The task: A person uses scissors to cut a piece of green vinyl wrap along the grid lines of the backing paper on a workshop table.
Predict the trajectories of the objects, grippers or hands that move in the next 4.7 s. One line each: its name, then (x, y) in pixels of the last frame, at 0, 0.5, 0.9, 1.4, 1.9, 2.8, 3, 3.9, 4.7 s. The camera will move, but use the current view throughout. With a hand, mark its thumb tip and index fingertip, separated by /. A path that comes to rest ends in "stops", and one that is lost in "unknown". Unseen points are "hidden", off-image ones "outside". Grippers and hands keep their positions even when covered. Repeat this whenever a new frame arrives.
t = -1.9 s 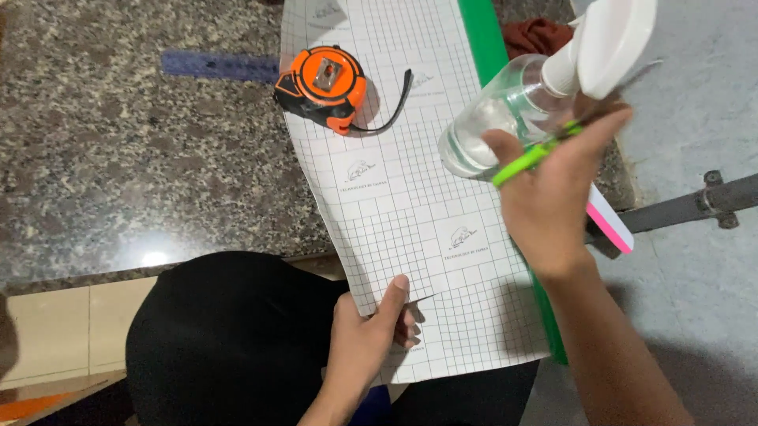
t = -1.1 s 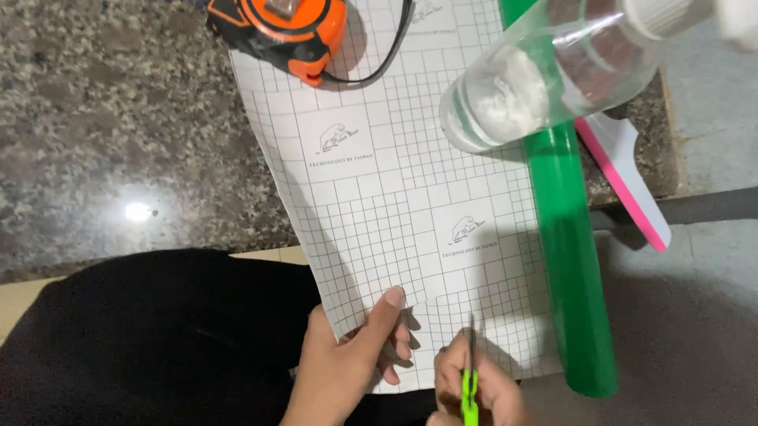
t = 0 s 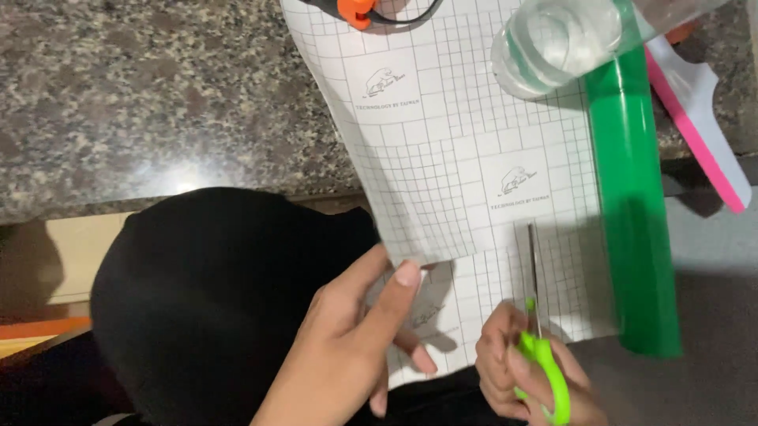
scissors with lime green handles: (534, 319) (527, 311) (477, 353) (483, 349) (471, 350) (464, 321) (466, 317) stops
left hand: (419, 270)/(435, 271) (394, 262)/(419, 274) (416, 259)/(419, 292) (426, 255)/(434, 296) (425, 261)/(426, 305) (430, 265)/(439, 303) (429, 268)/(428, 309) (430, 266)/(437, 302) (430, 266)/(436, 305)
right hand: (499, 351)/(500, 359) (496, 343)/(488, 354) (468, 359)/(464, 398) (487, 376)/(478, 394) (475, 395)/(466, 396) (474, 339)/(432, 336) (480, 333)/(428, 319) (484, 334)/(440, 313) (480, 335)/(444, 322)

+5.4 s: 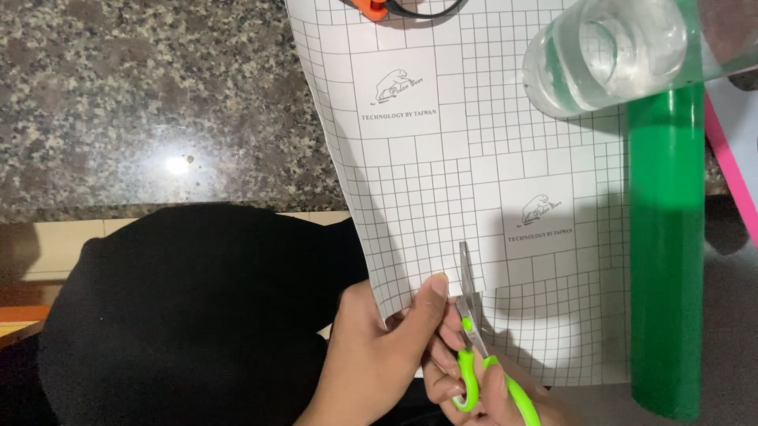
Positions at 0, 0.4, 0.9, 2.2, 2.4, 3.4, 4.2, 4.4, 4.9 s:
left hand: (443, 279)/(450, 323) (444, 281)/(451, 325) (444, 279)/(451, 325) (444, 279)/(452, 324) (444, 279)/(452, 325) (441, 278)/(446, 320) (444, 278)/(450, 326) (443, 280)/(448, 329) (442, 281)/(443, 340)
right hand: (494, 362)/(435, 305) (492, 360)/(445, 328) (492, 364)/(453, 336) (506, 354)/(430, 293) (512, 354)/(428, 307) (492, 353)/(419, 331) (470, 344)/(456, 365) (470, 362)/(458, 364) (513, 346)/(437, 360)

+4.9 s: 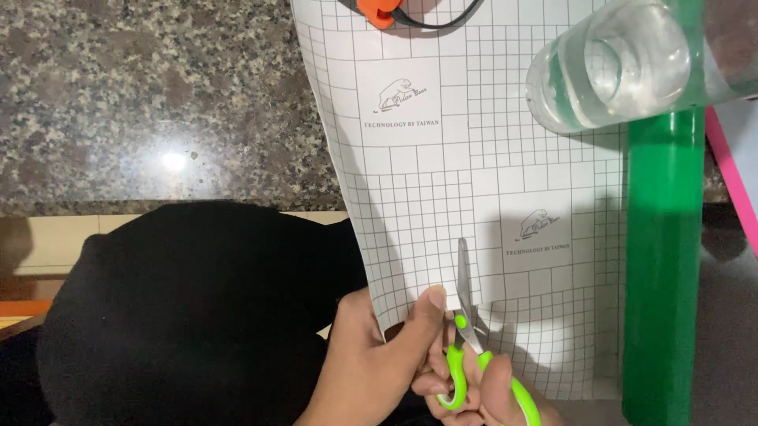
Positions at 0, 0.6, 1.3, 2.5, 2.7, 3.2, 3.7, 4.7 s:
right hand: (510, 357)/(433, 366) (493, 347)/(435, 374) (492, 360)/(439, 377) (488, 362)/(438, 361) (479, 361)/(434, 357) (476, 351)/(439, 358) (497, 341)/(444, 362) (480, 350)/(446, 367)

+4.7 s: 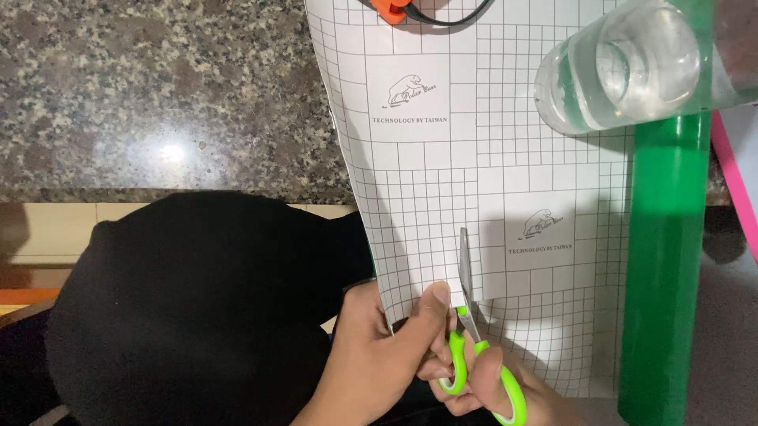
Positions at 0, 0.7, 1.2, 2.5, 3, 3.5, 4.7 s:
left hand: (447, 290)/(447, 338) (448, 284)/(445, 343) (446, 286)/(446, 337) (450, 288)/(434, 344) (446, 290)/(429, 344) stops
right hand: (480, 346)/(445, 362) (449, 363)/(442, 347) (464, 398)/(446, 343) (454, 347)/(441, 354) (460, 331)/(448, 349) (453, 343)/(450, 350) (451, 349)/(447, 356)

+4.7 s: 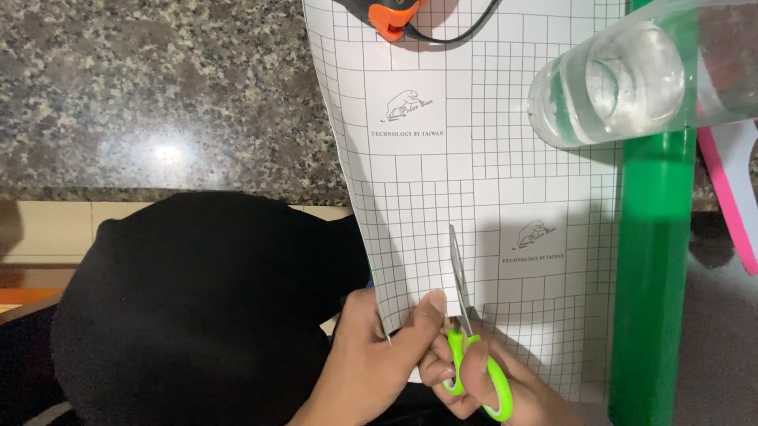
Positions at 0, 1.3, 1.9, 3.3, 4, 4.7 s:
left hand: (441, 297)/(428, 345) (443, 300)/(424, 339) (443, 298)/(426, 346) (444, 293)/(435, 333) (444, 292)/(434, 324) (443, 294)/(432, 327)
right hand: (447, 354)/(443, 362) (483, 334)/(433, 369) (474, 326)/(432, 362) (472, 327)/(434, 356) (475, 328)/(430, 368) (478, 327)/(435, 374)

